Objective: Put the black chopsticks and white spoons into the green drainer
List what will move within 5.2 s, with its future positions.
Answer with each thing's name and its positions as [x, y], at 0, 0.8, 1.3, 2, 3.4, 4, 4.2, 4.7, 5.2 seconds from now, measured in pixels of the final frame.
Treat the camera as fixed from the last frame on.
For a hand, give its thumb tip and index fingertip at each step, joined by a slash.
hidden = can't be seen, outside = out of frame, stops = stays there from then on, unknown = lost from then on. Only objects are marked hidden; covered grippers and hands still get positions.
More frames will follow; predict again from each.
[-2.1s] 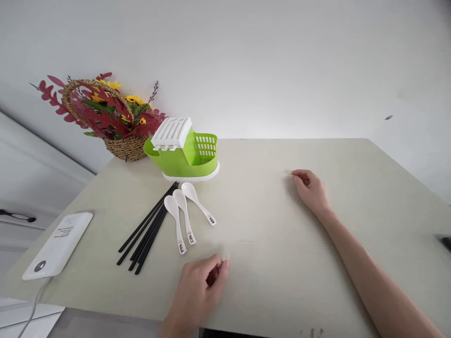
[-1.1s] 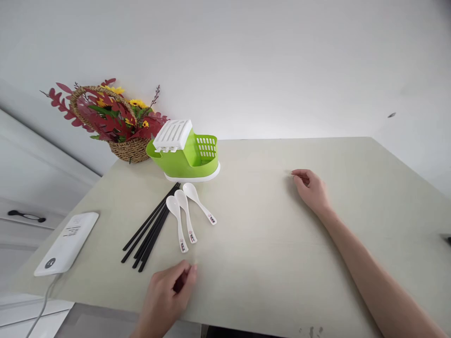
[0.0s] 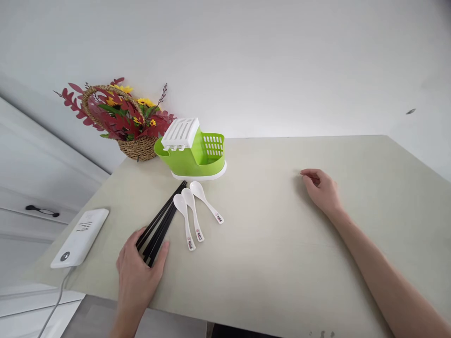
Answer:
bundle of black chopsticks: [161, 223] [162, 224] [162, 225] [163, 222] [238, 224] [261, 225] [262, 229] stops
left hand: [167, 241]/[146, 229] [158, 243]/[147, 235] [158, 242]/[146, 237] [156, 241]/[151, 235] [221, 252]/[225, 241] [245, 250]/[247, 230] [250, 250]/[250, 229] [229, 241]/[210, 219] [219, 248]/[190, 224]

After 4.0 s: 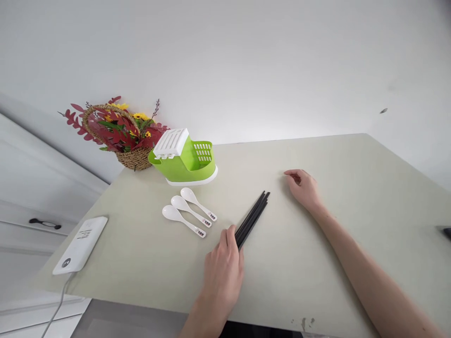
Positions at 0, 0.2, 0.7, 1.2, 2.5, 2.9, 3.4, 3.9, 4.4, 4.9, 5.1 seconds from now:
left hand: [234, 249]/[236, 231] [238, 248]/[238, 229] [217, 240]/[199, 221] [209, 248]/[182, 227] [213, 233]/[213, 213] [193, 246]/[194, 222] [195, 227]/[170, 209] [184, 223]/[171, 213] [179, 223]/[173, 219] [180, 225]/[177, 220] [187, 226]/[184, 221]

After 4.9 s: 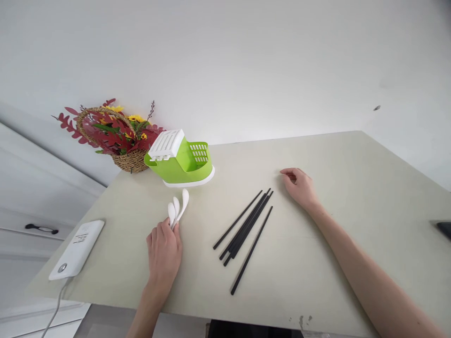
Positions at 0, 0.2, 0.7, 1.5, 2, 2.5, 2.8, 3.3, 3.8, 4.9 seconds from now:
three white spoons: [177, 208] [186, 209] [253, 213] [285, 224] [290, 226] [293, 232] [284, 236] stops
green drainer: [180, 161] [180, 161] [180, 161] [180, 161] [180, 161] [180, 161] [180, 161] [186, 159] [257, 154] [271, 163]
left hand: [177, 226]/[174, 222] [185, 228]/[182, 223] [242, 238]/[244, 229] [275, 242]/[277, 239] [270, 254]/[279, 234] [278, 258]/[283, 232] [262, 216]/[254, 192] [182, 146]/[175, 135] [282, 138]/[267, 124] [215, 244]/[211, 225]
right hand: [285, 177]/[281, 174] [286, 177]/[281, 174] [288, 174]/[283, 172] [289, 172]/[283, 170] [289, 173]/[283, 171] [288, 173]/[282, 171] [288, 173]/[282, 171] [287, 173]/[282, 171] [310, 165]/[304, 160] [353, 233]/[347, 227]

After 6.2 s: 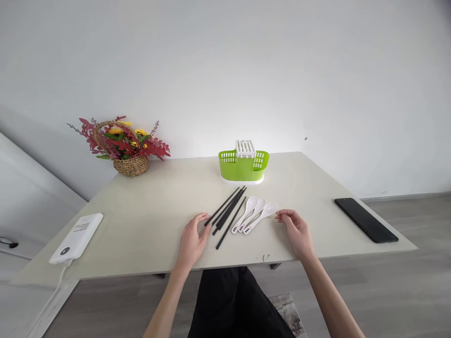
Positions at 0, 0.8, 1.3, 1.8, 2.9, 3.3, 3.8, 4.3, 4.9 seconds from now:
left hand: [209, 224]/[209, 216] [205, 224]/[204, 218] [203, 223]/[202, 219] [202, 223]/[201, 219] [202, 224]/[203, 222] [201, 225]/[202, 222] [201, 224]/[201, 223] [201, 224]/[201, 222] [199, 221]/[201, 224]

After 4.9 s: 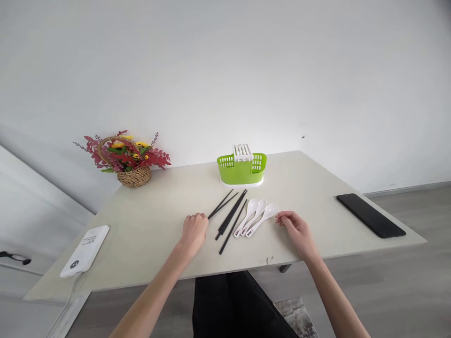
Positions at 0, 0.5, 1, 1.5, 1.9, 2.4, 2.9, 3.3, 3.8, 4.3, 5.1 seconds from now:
pair of black chopsticks: [221, 206] [206, 200] [248, 223] [253, 237] [239, 254] [237, 239] [192, 156] [210, 135] [225, 149] [230, 152] [229, 157]
left hand: [202, 227]/[204, 230] [200, 226]/[196, 230] [242, 260]/[237, 266] [230, 236]/[231, 244] [239, 223]/[250, 234] [236, 217]/[245, 224] [191, 144]/[198, 151] [212, 128]/[217, 134] [228, 143]/[230, 150] [236, 148]/[231, 158] [221, 148]/[219, 150]
right hand: [282, 216]/[278, 217] [280, 216]/[276, 218] [240, 226]/[229, 227] [246, 230]/[237, 242] [232, 250]/[223, 270] [235, 244]/[223, 265] [276, 209]/[266, 220] [292, 201]/[284, 211] [257, 164]/[264, 158] [259, 173]/[258, 168] [265, 171]/[262, 169]

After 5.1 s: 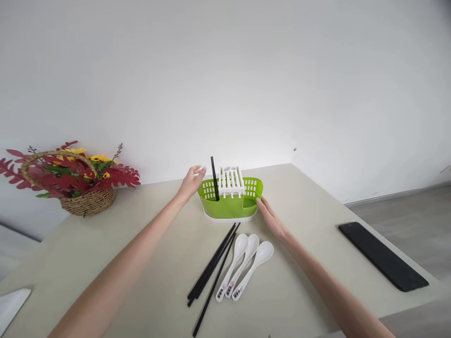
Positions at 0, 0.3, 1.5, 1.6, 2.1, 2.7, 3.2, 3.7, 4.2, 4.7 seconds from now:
pair of black chopsticks: hidden hidden [211, 262] [211, 263] [211, 261] [217, 245] [215, 236] [193, 230] [200, 229] [200, 228]
left hand: [204, 168]/[201, 169] [193, 195]/[192, 199] [220, 249]/[213, 249] [220, 249]/[214, 249] [221, 250]/[215, 248] [216, 250]/[214, 254] [213, 241]/[214, 243] [197, 233]/[192, 225] [205, 234]/[199, 227] [198, 224]/[194, 218]
right hand: [259, 199]/[255, 193] [270, 209]/[267, 202] [276, 224]/[271, 214] [276, 223]/[271, 215] [276, 223]/[272, 216] [277, 225]/[272, 217] [277, 225]/[272, 218] [278, 226]/[271, 220] [278, 226]/[271, 223] [275, 230]/[267, 228]

